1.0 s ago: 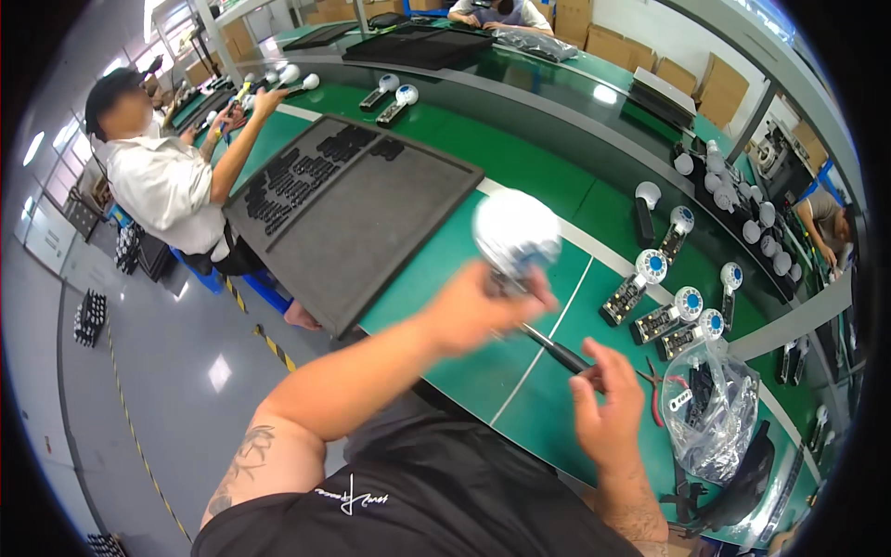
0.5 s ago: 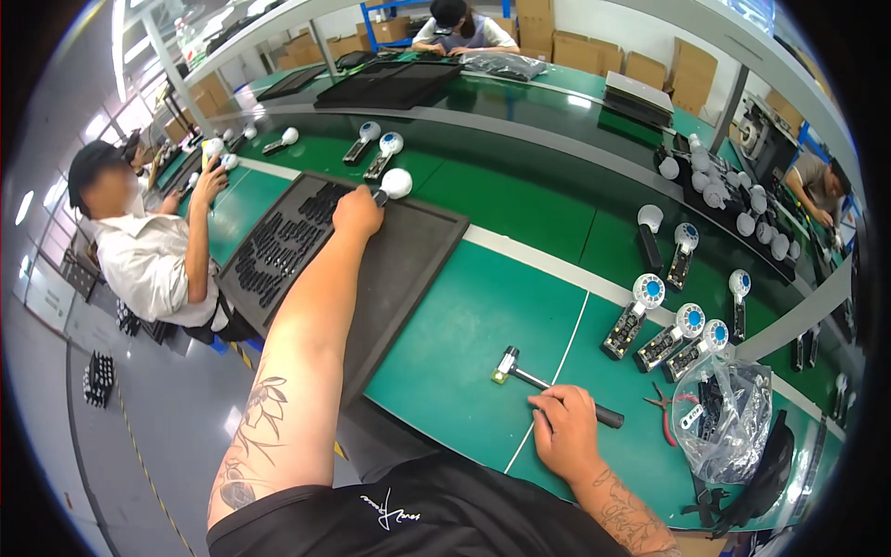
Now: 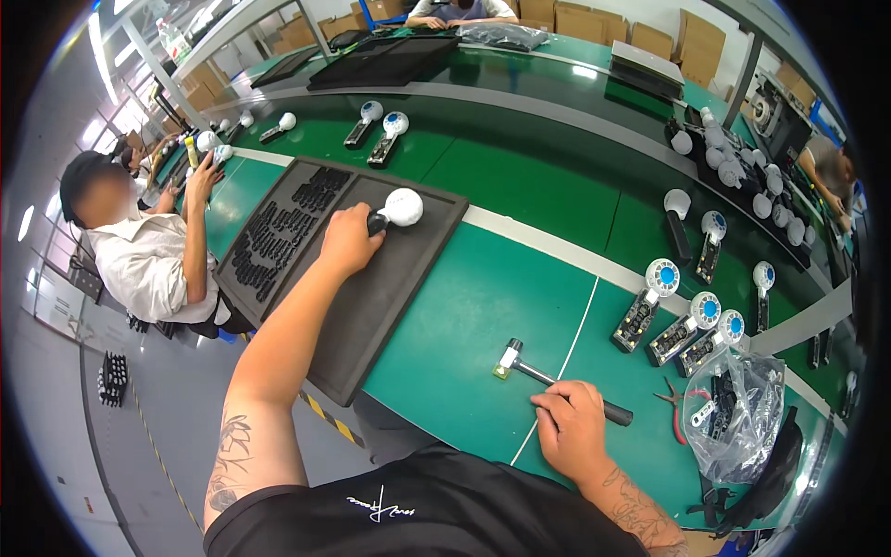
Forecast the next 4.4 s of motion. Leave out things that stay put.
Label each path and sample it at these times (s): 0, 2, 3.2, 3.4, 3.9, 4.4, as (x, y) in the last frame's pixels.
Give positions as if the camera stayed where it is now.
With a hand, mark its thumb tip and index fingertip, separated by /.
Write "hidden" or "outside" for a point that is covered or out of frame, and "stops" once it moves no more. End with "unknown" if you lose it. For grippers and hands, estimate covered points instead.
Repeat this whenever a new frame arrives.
handheld fan with white round head and black handle: (390, 214) (463, 292) (285, 340) (301, 322) (386, 249) (340, 286)
small mallet with black handle: (560, 387) (621, 376) hidden hidden hidden hidden
small black plastic piece: hidden (398, 252) (376, 237) (386, 236) hidden hidden
left hand: (374, 235)/(365, 222) (423, 301)/(429, 278) (302, 358)/(300, 339) (317, 346)/(313, 326) (365, 280)/(357, 262) (338, 325)/(335, 300)
right hand: (543, 413)/(537, 402) (619, 409)/(613, 402) (392, 239)/(389, 231) (405, 235)/(403, 228) (430, 227)/(431, 224) (388, 229)/(392, 231)

